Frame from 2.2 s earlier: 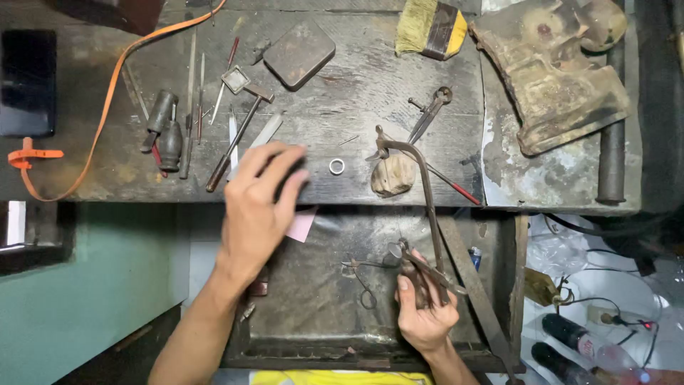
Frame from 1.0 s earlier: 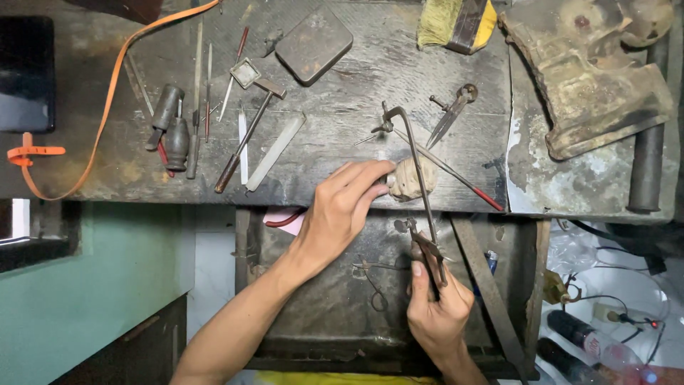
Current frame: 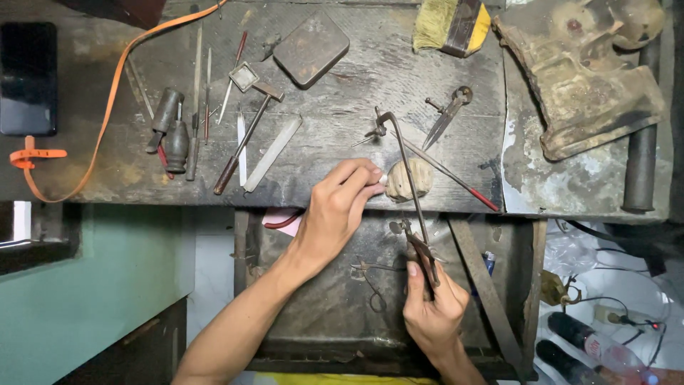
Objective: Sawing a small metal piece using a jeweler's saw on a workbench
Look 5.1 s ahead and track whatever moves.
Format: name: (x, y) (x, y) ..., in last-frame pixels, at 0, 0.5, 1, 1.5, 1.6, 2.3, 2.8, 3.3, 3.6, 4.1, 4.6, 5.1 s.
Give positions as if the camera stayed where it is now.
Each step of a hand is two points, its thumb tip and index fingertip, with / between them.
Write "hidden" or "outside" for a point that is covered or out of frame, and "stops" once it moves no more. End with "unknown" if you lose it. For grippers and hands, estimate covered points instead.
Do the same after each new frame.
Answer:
jeweler's saw: (416, 202) (412, 204) (403, 203) (407, 213) (411, 215) (414, 218) (406, 185) (410, 215) (406, 200) (413, 190) (407, 186) (404, 186)
right hand: (413, 268)/(413, 257) (410, 266)/(414, 251) (407, 263)/(407, 256) (411, 278)/(414, 256) (418, 281)/(420, 258) (418, 291)/(420, 269) (403, 249)/(404, 224) (413, 284)/(414, 257) (406, 265)/(405, 243) (408, 259)/(410, 236) (399, 251)/(403, 228) (401, 254)/(402, 230)

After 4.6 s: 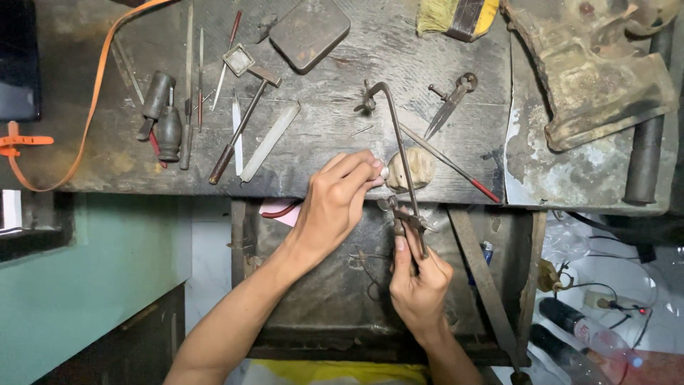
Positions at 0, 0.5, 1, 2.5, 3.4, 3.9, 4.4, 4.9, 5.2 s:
jeweler's saw: (408, 176) (405, 177) (415, 211) (407, 185) (411, 194) (406, 179) (417, 193) (409, 186) (405, 186)
left hand: (376, 175)/(373, 177) (375, 172)/(376, 175) (372, 173)/(373, 180) (376, 172)/(378, 164) (371, 173)/(373, 176) (371, 170)/(369, 178) (376, 173)/(380, 168) (372, 173)/(372, 178) (370, 172)/(371, 178)
right hand: (400, 242)/(404, 219) (401, 245)/(403, 221) (416, 284)/(419, 257) (409, 258)/(412, 234) (410, 264)/(414, 240) (401, 248)/(403, 225) (413, 264)/(418, 240) (409, 257)/(412, 235) (406, 254)/(408, 234)

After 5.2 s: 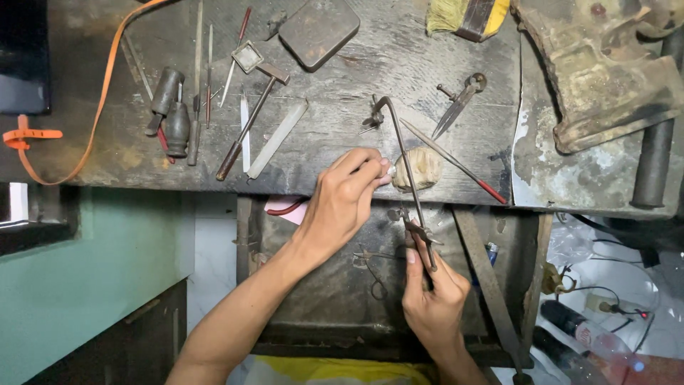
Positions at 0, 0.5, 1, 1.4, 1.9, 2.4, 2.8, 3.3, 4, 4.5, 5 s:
jeweler's saw: (411, 186) (411, 182) (422, 203) (414, 178) (425, 190) (418, 183) (414, 185) (411, 185) (417, 205) (411, 180) (414, 202)
left hand: (377, 172)/(378, 177) (377, 171)/(380, 177) (376, 171)/(377, 176) (379, 169)/(381, 176) (386, 171)/(390, 166) (387, 174)/(384, 173) (389, 174)/(385, 169) (380, 170)/(382, 171) (378, 168)/(382, 174) stops
right hand: (412, 254)/(414, 233) (412, 252)/(413, 229) (422, 274)/(425, 245) (411, 246)/(415, 221) (422, 262)/(426, 236) (418, 255)/(421, 232) (417, 252)/(420, 232) (413, 249)/(415, 230) (419, 274)/(422, 250) (413, 246)/(414, 225) (412, 264)/(416, 240)

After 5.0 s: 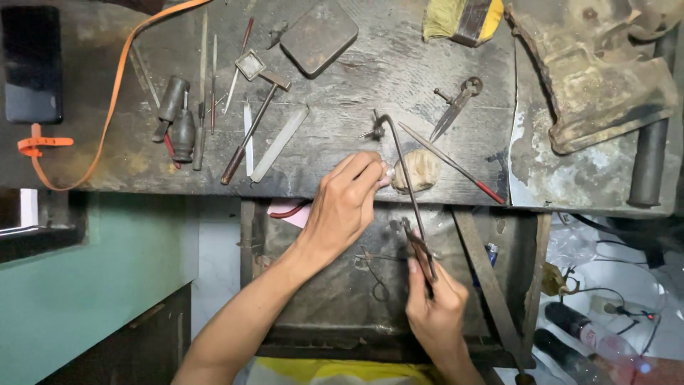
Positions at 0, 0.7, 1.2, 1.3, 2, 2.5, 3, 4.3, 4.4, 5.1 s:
right hand: (413, 264)/(415, 241) (419, 258)/(420, 236) (422, 277)/(424, 254) (421, 272)/(423, 246) (417, 263)/(419, 238) (411, 258)/(413, 235) (422, 265)/(423, 243) (418, 274)/(420, 247) (422, 279)/(423, 251) (414, 265)/(417, 241)

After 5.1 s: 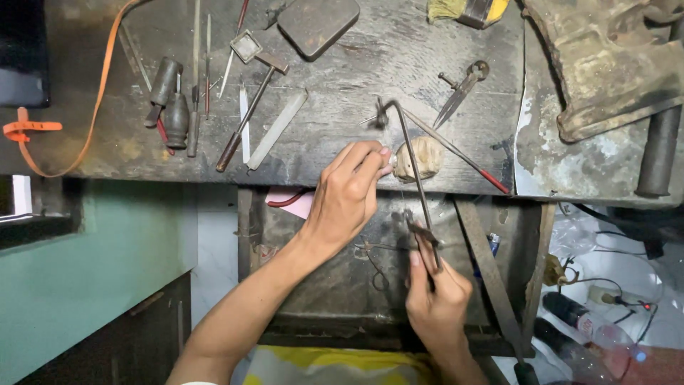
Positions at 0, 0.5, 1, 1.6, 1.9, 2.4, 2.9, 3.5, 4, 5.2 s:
jeweler's saw: (420, 190) (414, 187) (419, 190) (421, 203) (423, 204) (482, 205) (483, 201) (487, 199) (486, 199) (426, 205)
small silver ring: (392, 160) (393, 161) (391, 160) (391, 160) (392, 161) (391, 159) (385, 156) (378, 150) stops
white wax candle stick: (277, 129) (277, 129) (277, 129) (277, 129) (277, 129) (277, 129) (277, 129) (277, 129) (277, 129) (394, 191)
left hand: (381, 159)/(380, 168) (379, 162)/(379, 171) (380, 159)/(377, 171) (381, 161)/(379, 170) (379, 162)/(379, 167) (386, 165)/(385, 159) (383, 166)/(375, 141) (397, 192)/(388, 192) (352, 157)/(353, 128) (390, 198)/(390, 165)
right hand: (414, 257)/(418, 232) (408, 249)/(412, 226) (409, 253)/(413, 228) (408, 263)/(412, 239) (409, 265)/(414, 244) (439, 257)/(449, 241) (441, 255)/(451, 242) (446, 255)/(455, 237) (443, 255)/(454, 240) (415, 264)/(426, 248)

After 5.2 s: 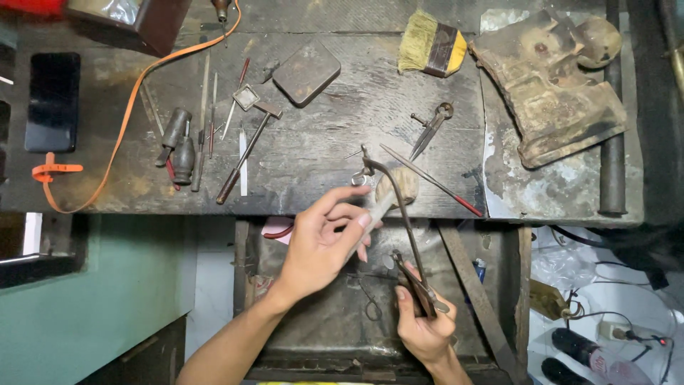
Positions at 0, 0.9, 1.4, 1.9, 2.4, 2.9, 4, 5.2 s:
jeweler's saw: (409, 231) (433, 225) (399, 215) (393, 211) (387, 210) (391, 207) (402, 222) (398, 202)
small silver ring: (357, 179) (372, 186) stops
white wax candle stick: (374, 216) (274, 156) stops
left hand: (368, 221)/(368, 193) (370, 190)/(372, 181) (367, 193)/(367, 188) (366, 191)/(365, 188) stops
right hand: (401, 288)/(411, 272) (409, 285)/(419, 267) (404, 276)/(403, 264) (398, 268)/(400, 251) (398, 268)/(394, 268) (396, 268)/(400, 245) (407, 291)/(408, 265) (401, 269)/(403, 249)

